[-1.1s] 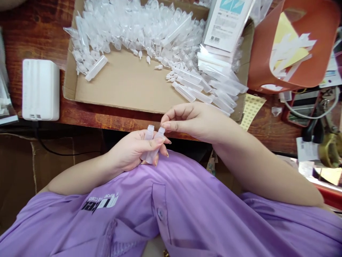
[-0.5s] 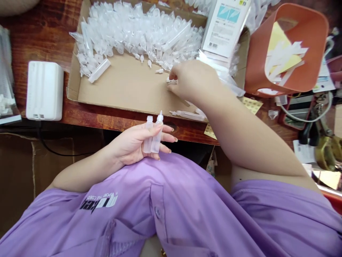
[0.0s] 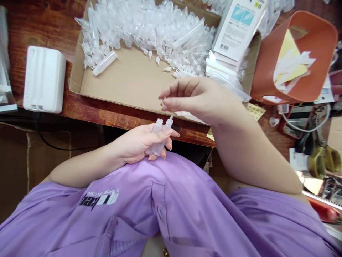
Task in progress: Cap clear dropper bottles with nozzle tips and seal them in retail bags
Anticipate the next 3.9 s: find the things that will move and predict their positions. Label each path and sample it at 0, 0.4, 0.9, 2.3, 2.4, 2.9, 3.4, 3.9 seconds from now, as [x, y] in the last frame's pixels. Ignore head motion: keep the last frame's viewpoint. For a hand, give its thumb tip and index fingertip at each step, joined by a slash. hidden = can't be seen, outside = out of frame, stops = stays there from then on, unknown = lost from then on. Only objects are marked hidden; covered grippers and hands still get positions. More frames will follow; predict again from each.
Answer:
pair of clear dropper bottles: [159, 138] [159, 136] [159, 135] [135, 129] [138, 129] [148, 130] [160, 135] [164, 143]
white nozzle tip: [171, 119] hidden hidden [145, 109] [148, 109] [163, 111] hidden hidden
white nozzle tip: [162, 103] [163, 121] [160, 122] [134, 108] [137, 107] [149, 109] [164, 117] [171, 125]
clear bottle cap: hidden hidden hidden [146, 70] [146, 75] [163, 100] [179, 121] [183, 135]
left hand: [175, 130]/[176, 135] [178, 132]/[175, 139] [179, 130]/[173, 140] [146, 120]/[153, 121] [149, 119]/[156, 120] [164, 124]/[168, 121] [179, 135]/[178, 135] [185, 143]/[180, 148]
right hand: [162, 103]/[163, 99] [158, 123]/[165, 121] [157, 126]/[162, 126] [145, 73]/[139, 71] [147, 74]/[143, 74] [162, 106]/[161, 96] [175, 125]/[176, 121] [180, 130]/[179, 133]

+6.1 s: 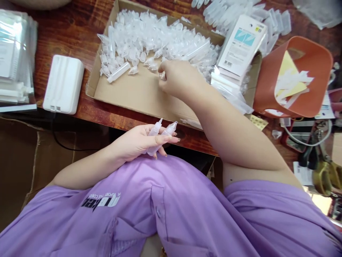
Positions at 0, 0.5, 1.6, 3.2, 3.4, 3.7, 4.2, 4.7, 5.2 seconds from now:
pair of clear dropper bottles: [158, 138] [166, 141] [174, 149] [226, 126] [260, 133] [255, 137] [254, 137] [212, 144] [202, 139]
clear bottle cap: [172, 128] [183, 138] [190, 143] [239, 113] [289, 120] [275, 124] [275, 123] [218, 126] hidden
clear bottle cap: [162, 76] [172, 130] [179, 137] [231, 111] [273, 113] [262, 119] [262, 117] [208, 125] hidden
clear retail bag with printed card: [241, 46] [241, 46] [241, 46] [241, 46] [241, 46] [244, 43] [235, 53] [219, 69] [191, 100]
white adhesive backing strip: hidden hidden hidden hidden hidden hidden hidden [210, 130] [195, 148]
left hand: [176, 138]/[176, 139] [188, 146]/[176, 152] [197, 151]/[181, 156] [246, 129]/[235, 132] unknown
right hand: [158, 81]/[158, 79] [176, 132]/[168, 129] [180, 138]/[177, 137] [229, 144]/[202, 149] [259, 145]/[226, 145] [260, 147]/[226, 148] [255, 147]/[224, 148] [220, 158]/[197, 160] [224, 141]/[185, 138]

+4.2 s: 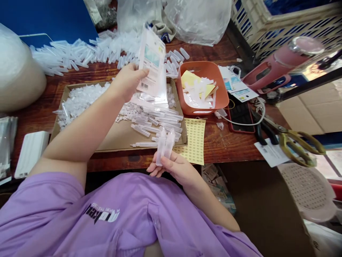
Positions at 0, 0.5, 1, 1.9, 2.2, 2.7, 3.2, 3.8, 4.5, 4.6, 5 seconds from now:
pair of clear dropper bottles: [165, 148] [135, 165] [128, 163] hidden hidden hidden hidden hidden hidden hidden hidden
clear bottle cap: [172, 133] [136, 149] hidden hidden hidden hidden hidden hidden hidden hidden hidden
clear bottle cap: [163, 132] [129, 151] hidden hidden hidden hidden hidden hidden hidden hidden hidden
clear retail bag with printed card: [141, 94] [119, 114] [115, 136] [116, 148] [110, 146] [110, 143] [111, 141] [120, 150] [119, 155] [120, 153] [117, 148]
white adhesive backing strip: hidden [133, 154] [125, 173] [127, 192] [124, 185] [118, 188] [117, 189] [127, 194] [126, 195] [127, 193] [116, 192]
right hand: [159, 158]/[153, 164] [132, 177]/[132, 183] [129, 163]/[126, 165] [129, 161]/[127, 148] [122, 179]/[121, 149] [121, 168]/[120, 152] [127, 168]/[116, 157] [128, 162]/[124, 152] [134, 170]/[125, 161] [136, 169]/[126, 161] [119, 190]/[116, 188]

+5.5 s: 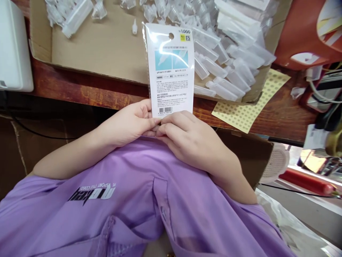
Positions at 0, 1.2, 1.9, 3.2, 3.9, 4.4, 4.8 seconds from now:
clear retail bag with printed card: [171, 71] [166, 74] [171, 74] [172, 74] [179, 72] [173, 77] [166, 77]
left hand: [172, 120]/[178, 107] [170, 105]/[165, 96] [166, 106]/[164, 101] [156, 115]/[160, 114] [157, 113]/[160, 116] [155, 110]/[154, 113] [162, 118]/[158, 114]
right hand: [158, 135]/[157, 134] outside unknown

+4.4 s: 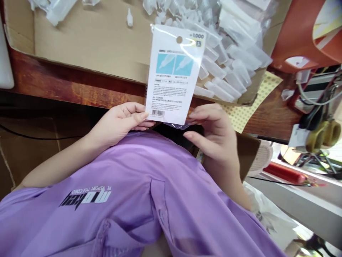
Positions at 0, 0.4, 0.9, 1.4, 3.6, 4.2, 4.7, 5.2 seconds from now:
clear retail bag with printed card: [173, 76] [155, 74] [139, 86] [109, 92] hidden hidden hidden hidden
clear dropper bottle: hidden hidden hidden hidden hidden [204, 31] [235, 9] [193, 50]
left hand: [154, 111]/[152, 114] [160, 119]/[156, 114] [164, 130]/[160, 122] [153, 131]/[151, 125] outside unknown
right hand: [183, 134]/[189, 118] [182, 130]/[181, 129] [186, 125]/[184, 127] [188, 128]/[186, 130] [199, 54]/[190, 56] [205, 38]/[194, 15] outside [214, 3]/[202, 20]

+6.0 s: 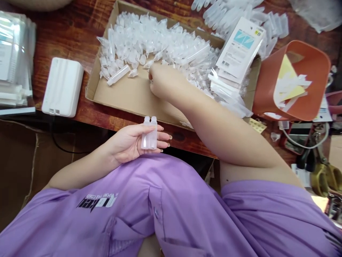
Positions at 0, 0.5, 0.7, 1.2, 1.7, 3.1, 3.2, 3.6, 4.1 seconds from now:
clear dropper bottle: [146, 133] [154, 135] [160, 139] [162, 145] [167, 140] [161, 141] [163, 141] [167, 140] [163, 138]
clear dropper bottle: [153, 133] [161, 136] [168, 140] [172, 147] [172, 147] [166, 146] [168, 146] [175, 140] [171, 140]
white nozzle tip: [151, 81] [168, 115] [179, 123] [183, 139] [186, 131] [178, 130] [181, 131] hidden hidden
white nozzle tip: hidden hidden hidden hidden hidden [178, 113] [178, 120] [177, 130] [170, 131]
left hand: [155, 128]/[162, 129] [171, 132]/[171, 134] [179, 141]/[177, 142] [180, 148]/[175, 158] [187, 141]/[185, 145] [180, 139]/[178, 144] [181, 141]/[178, 146] [183, 143]/[172, 152] [182, 140]/[169, 148]
right hand: [154, 83]/[149, 82] [168, 118]/[171, 110] [180, 125]/[181, 122] [182, 138]/[184, 141] [190, 107]/[186, 107] [177, 118]/[178, 115] [178, 122]/[180, 117] [177, 130]/[179, 130] [171, 130]/[171, 130]

